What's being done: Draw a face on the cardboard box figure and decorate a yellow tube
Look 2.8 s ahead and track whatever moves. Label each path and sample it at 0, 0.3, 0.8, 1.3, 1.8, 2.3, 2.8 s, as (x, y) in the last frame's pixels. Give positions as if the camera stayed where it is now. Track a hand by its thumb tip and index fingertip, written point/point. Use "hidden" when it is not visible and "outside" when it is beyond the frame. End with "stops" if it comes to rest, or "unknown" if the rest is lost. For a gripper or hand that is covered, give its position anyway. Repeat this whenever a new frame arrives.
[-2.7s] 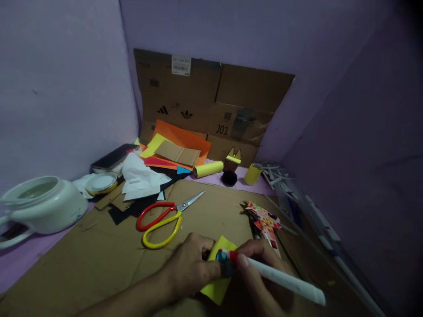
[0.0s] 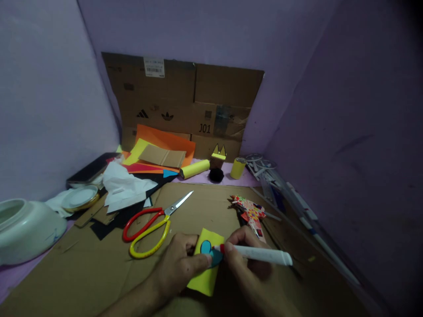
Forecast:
white marker with red tip: (254, 253) (254, 252) (261, 242) (258, 254) (250, 257) (249, 257) (251, 260)
left hand: (214, 258)/(210, 260) (214, 260)/(211, 262) (214, 255)/(214, 258) (214, 249)/(214, 252) (213, 251)/(212, 254) stops
right hand: (226, 240)/(228, 255) (226, 239)/(227, 254) (235, 237)/(232, 246) (229, 240)/(227, 245) (221, 243)/(219, 246) (221, 245)/(218, 249) (223, 246)/(220, 253)

